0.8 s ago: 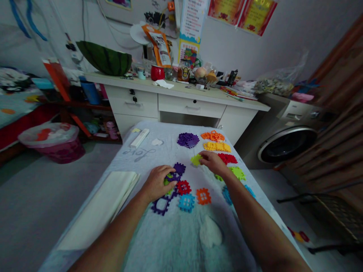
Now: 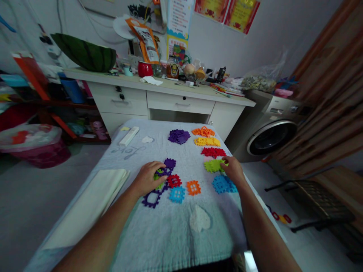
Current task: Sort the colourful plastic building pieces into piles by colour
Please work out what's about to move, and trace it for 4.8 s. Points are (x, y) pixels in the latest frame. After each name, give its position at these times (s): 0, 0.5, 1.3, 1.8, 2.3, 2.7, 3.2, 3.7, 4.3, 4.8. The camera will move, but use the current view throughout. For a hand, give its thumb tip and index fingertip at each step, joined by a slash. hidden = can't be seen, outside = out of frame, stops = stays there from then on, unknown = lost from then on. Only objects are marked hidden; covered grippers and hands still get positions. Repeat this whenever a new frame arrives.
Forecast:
orange window square piece: (193, 187) (193, 187) (190, 177) (190, 177) (206, 139) (204, 130) (202, 130) hidden hidden hidden
purple solid square piece: (170, 163) (170, 163) (170, 163) (170, 163) (170, 163) (170, 163) (170, 163) (170, 163) (171, 156) (178, 140)
right hand: (222, 164)/(222, 161) (198, 177)/(195, 172) (191, 176)/(190, 169) (193, 181)/(188, 176) (203, 143)/(204, 139) (203, 134)/(203, 131) (204, 132)/(202, 129) (187, 149)/(184, 145) (176, 159)/(174, 159) (178, 141)/(177, 146)

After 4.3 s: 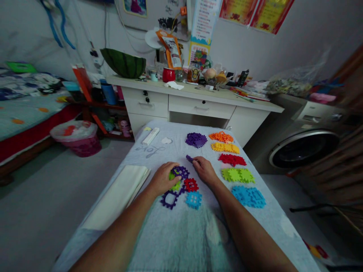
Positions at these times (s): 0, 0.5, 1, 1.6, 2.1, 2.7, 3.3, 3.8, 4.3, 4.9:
purple solid square piece: (191, 159) (197, 144) hidden hidden hidden hidden hidden hidden hidden hidden
purple square frame piece: (180, 172) (180, 172) (180, 172) (188, 160) (188, 160) (189, 162) (195, 151) (200, 141) hidden hidden
left hand: (179, 176)/(181, 166) (180, 176)/(181, 166) (180, 175)/(179, 165) (179, 175)/(178, 162) (171, 173)/(175, 168) (169, 167)/(173, 164) stops
right hand: (194, 162)/(191, 162) (196, 145)/(194, 149) (191, 162)/(188, 157) (187, 167)/(189, 158) (191, 165)/(191, 161) (191, 167)/(192, 160) (197, 156)/(198, 155) (202, 141)/(203, 142) (204, 152)/(202, 147) (199, 155)/(199, 147)

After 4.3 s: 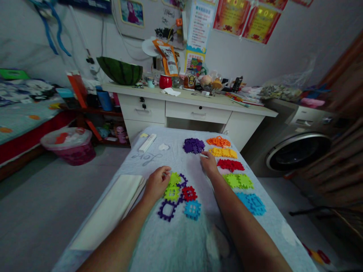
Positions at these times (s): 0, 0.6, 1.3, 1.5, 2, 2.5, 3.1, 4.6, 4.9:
lime green square piece: (175, 179) (175, 179) (174, 182) (181, 173) (192, 172) (202, 169) (244, 178) hidden hidden
red window square piece: (189, 194) (189, 194) (189, 194) (189, 194) (189, 194) (189, 194) (189, 194) (198, 189) (215, 169)
left hand: (169, 175)/(171, 170) (168, 176)/(171, 171) (166, 173)/(169, 166) (166, 173)/(168, 165) (168, 175)/(170, 169) (169, 177)/(171, 172) (170, 177)/(171, 174) (171, 184)/(172, 179) (171, 183)/(173, 179)
right hand: (202, 158)/(200, 153) (197, 161)/(197, 153) (179, 185)/(174, 177) (184, 175)/(181, 174) (190, 174)/(193, 165) (200, 172)/(198, 164) (245, 182)/(237, 170) (201, 197)/(196, 181) (218, 176)/(213, 162)

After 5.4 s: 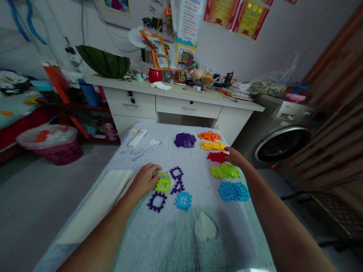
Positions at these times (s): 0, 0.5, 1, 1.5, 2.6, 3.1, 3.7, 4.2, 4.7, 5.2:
lime green window square piece: (163, 185) (163, 185) (168, 181) (190, 167) (223, 168) hidden hidden hidden hidden hidden
lime green open frame piece: (162, 177) (163, 176) (161, 177) (163, 178) (162, 173) (163, 170) (173, 177) (189, 168) (233, 168) hidden
left hand: (159, 174)/(162, 171) (158, 174)/(161, 172) (158, 176)/(160, 174) (159, 175)/(160, 175) (159, 171)/(158, 170) (159, 172)/(160, 169) (167, 178)/(170, 177) (169, 178)/(172, 175) (167, 177)/(169, 174) (166, 175)/(167, 173)
right hand: (226, 158)/(223, 151) (178, 183)/(174, 172) (170, 187)/(167, 179) (191, 168)/(192, 162) (224, 173)/(219, 163) (206, 168)/(202, 164) (175, 185)/(174, 175) (194, 176)/(189, 166) (237, 174)/(231, 164) (216, 170)/(210, 162)

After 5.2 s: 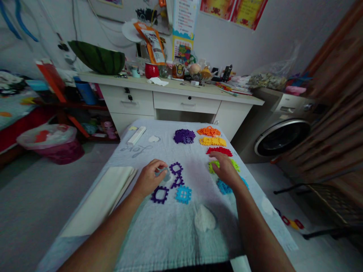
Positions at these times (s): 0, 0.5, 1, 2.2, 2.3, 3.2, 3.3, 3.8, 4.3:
purple square frame piece: (176, 168) (175, 168) (185, 143) hidden hidden hidden hidden hidden hidden
purple triangle piece: (178, 181) (178, 181) (178, 181) (177, 181) (176, 181) (184, 160) (183, 158) (183, 159) (184, 156)
purple arch frame piece: (160, 194) (160, 194) (160, 194) (160, 194) (159, 195) (164, 170) (164, 170) (163, 171) (163, 167)
left hand: (166, 171)/(167, 168) (163, 169)/(164, 167) (161, 169)/(164, 167) (166, 186)/(168, 175) (164, 200)/(170, 180) (167, 175)/(168, 164) (168, 176)/(167, 161) (165, 176)/(161, 167) (164, 173)/(162, 160)
right hand: (215, 165)/(209, 157) (184, 170)/(172, 162) (183, 146)/(182, 141) (180, 187)/(175, 175) (179, 187)/(175, 176) (190, 158)/(188, 163) (190, 160)/(189, 159) (186, 162)/(182, 157) (184, 159)/(187, 150)

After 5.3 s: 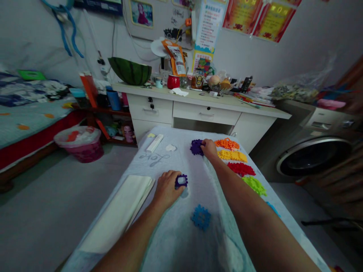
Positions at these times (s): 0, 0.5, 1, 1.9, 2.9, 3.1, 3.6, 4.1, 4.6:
purple arch frame piece: (181, 181) (180, 176) (182, 173) (206, 144) hidden hidden hidden hidden hidden
blue window square piece: (200, 217) (200, 217) (200, 217) (200, 217) (200, 217) (200, 212) (203, 198) (211, 198) (267, 209)
left hand: (182, 187)/(182, 176) (182, 181)/(180, 172) (184, 178)/(181, 175) (182, 182)/(183, 175) (182, 184)/(182, 178) (182, 184)/(182, 179) stops
right hand: (203, 146)/(202, 145) (188, 180)/(182, 170) (186, 178)/(184, 169) (207, 141)/(215, 135) (201, 222)/(197, 193) (203, 230)/(197, 201) (208, 196)/(204, 192) (213, 207)/(208, 190) (273, 219)/(260, 196)

